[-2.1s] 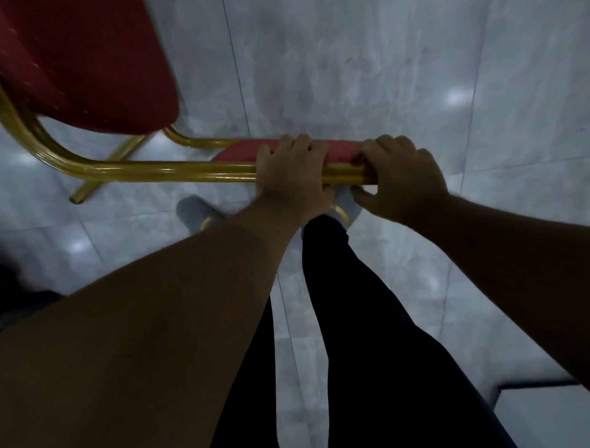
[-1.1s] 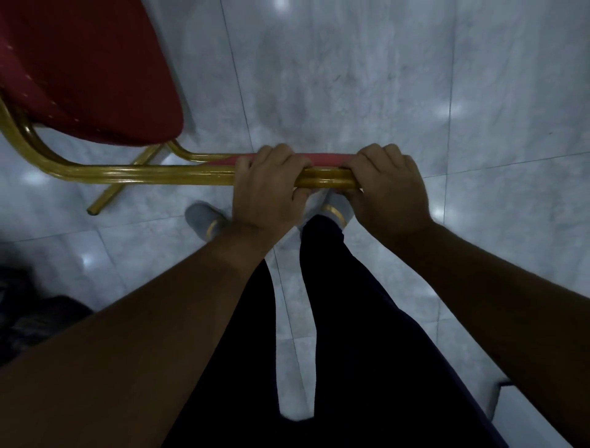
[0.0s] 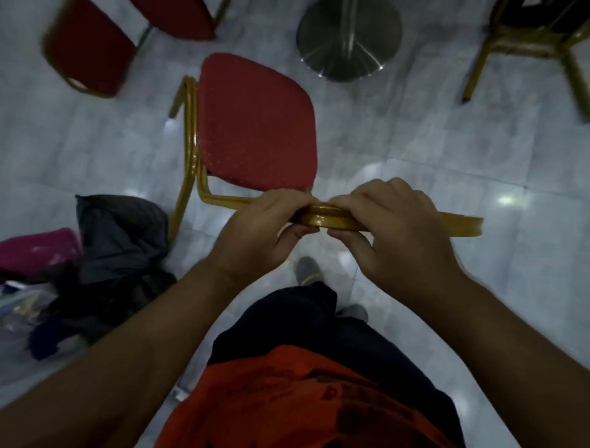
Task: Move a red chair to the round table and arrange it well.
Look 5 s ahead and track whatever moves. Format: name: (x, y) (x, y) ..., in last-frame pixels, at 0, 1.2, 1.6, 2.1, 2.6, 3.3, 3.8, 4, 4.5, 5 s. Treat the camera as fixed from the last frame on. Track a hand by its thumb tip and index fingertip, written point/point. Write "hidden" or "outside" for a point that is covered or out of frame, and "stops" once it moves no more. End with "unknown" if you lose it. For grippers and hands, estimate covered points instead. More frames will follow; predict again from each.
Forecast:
red chair with gold frame: (256, 143) outside (28, 182) (145, 127) (225, 57) outside outside outside outside outside
left hand: (311, 220)/(313, 200) (29, 263)/(35, 245) (77, 280)/(70, 274) (157, 216)/(153, 195) (210, 128)/(187, 129) (213, 17)/(195, 25) (213, 5)/(201, 21) (212, 3)/(201, 21) (209, 2)/(198, 20) outside/(293, 14)
right hand: (333, 225)/(334, 202) (36, 271)/(101, 234) (83, 274)/(137, 249) (168, 218)/(224, 202) (241, 133)/(271, 145) (248, 10)/(273, 35) (250, 8)/(278, 30) (254, 8)/(273, 31) (255, 5)/(272, 30) (306, 24)/(337, 41)

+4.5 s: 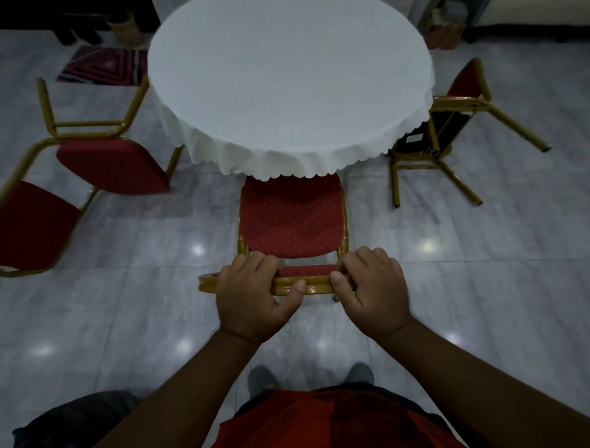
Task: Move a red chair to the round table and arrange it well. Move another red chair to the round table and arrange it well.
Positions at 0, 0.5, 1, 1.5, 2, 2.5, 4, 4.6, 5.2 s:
red chair with gold frame: (292, 224) (291, 226) (335, 201) stops
left hand: (299, 276)/(277, 281) (381, 268)/(362, 265) (564, 255)/(537, 239) outside outside outside (532, 30)/(521, 43) (484, 65)/(473, 70) (481, 64)/(477, 66)
right hand: (336, 269)/(344, 276) (379, 275)/(391, 269) outside outside outside outside (539, 13)/(527, 13) (484, 63)/(472, 65) (482, 62)/(476, 64)

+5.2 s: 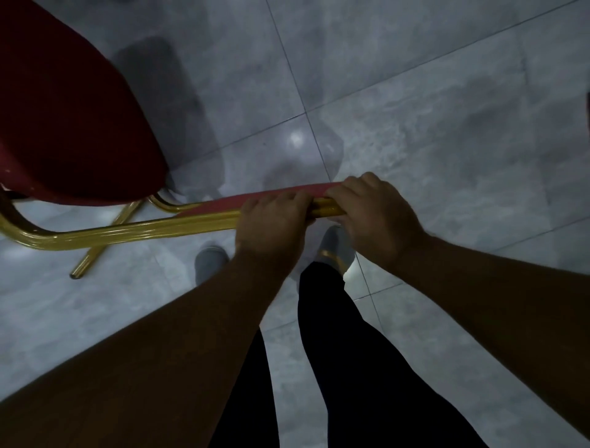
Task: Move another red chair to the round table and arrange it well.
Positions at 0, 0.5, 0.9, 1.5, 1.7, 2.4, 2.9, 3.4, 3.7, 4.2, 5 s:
red chair with gold frame: (88, 139) outside outside outside outside outside outside outside outside outside outside
left hand: (314, 212)/(309, 201) (144, 355)/(146, 303) unknown
right hand: (335, 215)/(335, 197) (245, 365)/(243, 281) unknown

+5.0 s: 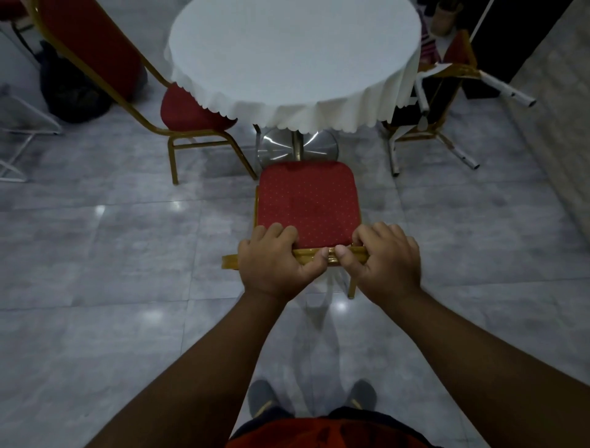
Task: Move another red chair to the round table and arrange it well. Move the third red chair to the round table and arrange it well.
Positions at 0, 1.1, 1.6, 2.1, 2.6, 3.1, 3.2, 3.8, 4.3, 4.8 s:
red chair with gold frame: (307, 211) (303, 186) (303, 181) (303, 180) (313, 182) stops
left hand: (323, 245)/(291, 249) (309, 179)/(285, 188) (307, 172)/(284, 181) (309, 168)/(290, 181) (448, 157)/(432, 153) outside outside outside outside outside/(583, 2)
right hand: (340, 244)/(360, 250) (328, 175)/(345, 185) (326, 166)/(343, 179) (330, 168)/(342, 179) (468, 176)/(474, 175) outside outside outside outside outside

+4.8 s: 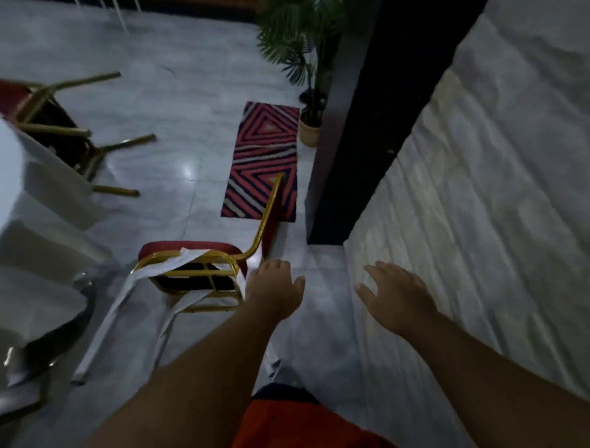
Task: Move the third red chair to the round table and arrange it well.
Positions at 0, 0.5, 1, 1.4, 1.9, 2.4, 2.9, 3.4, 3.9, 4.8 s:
red chair with white-wrapped legs: (192, 266) (192, 266) (192, 266) (214, 277) (210, 271) (173, 258) (147, 309) (141, 433) outside outside
left hand: (304, 276)/(287, 267) (271, 202)/(261, 209) (272, 188)/(264, 191) (280, 198)/(270, 201) (276, 200)/(271, 199) (253, 173)/(248, 177) (238, 227)/(225, 226) (262, 369)/(234, 361) outside (272, 405)/(242, 437)
right hand: (360, 281)/(370, 261) (285, 189)/(288, 179) (277, 177)/(271, 171) (285, 190)/(274, 190) (279, 181)/(276, 186) (256, 166)/(250, 165) (243, 181)/(241, 180) (259, 357)/(239, 348) (260, 382)/(234, 371) (257, 394)/(222, 378)

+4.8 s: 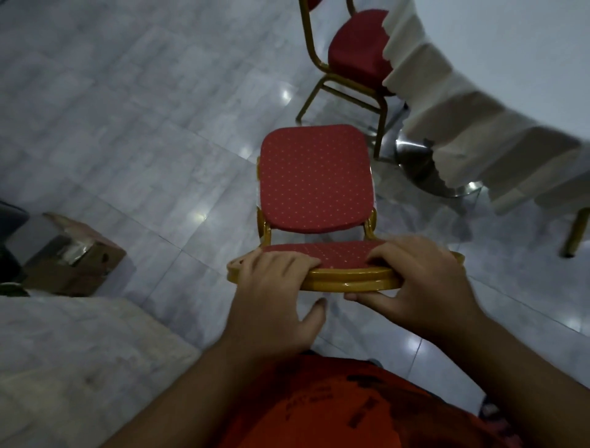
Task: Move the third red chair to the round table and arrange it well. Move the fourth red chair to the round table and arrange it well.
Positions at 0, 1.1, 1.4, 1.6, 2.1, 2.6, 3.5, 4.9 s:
red chair with white-wrapped legs: (316, 187) (491, 226) (533, 231) (540, 230) (543, 214) (528, 200) outside hidden
left hand: (328, 301)/(319, 266) (493, 346)/(460, 325) (527, 310)/(488, 297) (537, 296)/(501, 288) (543, 266)/(504, 253) (548, 245)/(504, 234) outside outside
right hand: (347, 292)/(369, 269) (505, 378)/(524, 363) (568, 327)/(565, 343) (565, 313)/(582, 335) outside outside outside outside

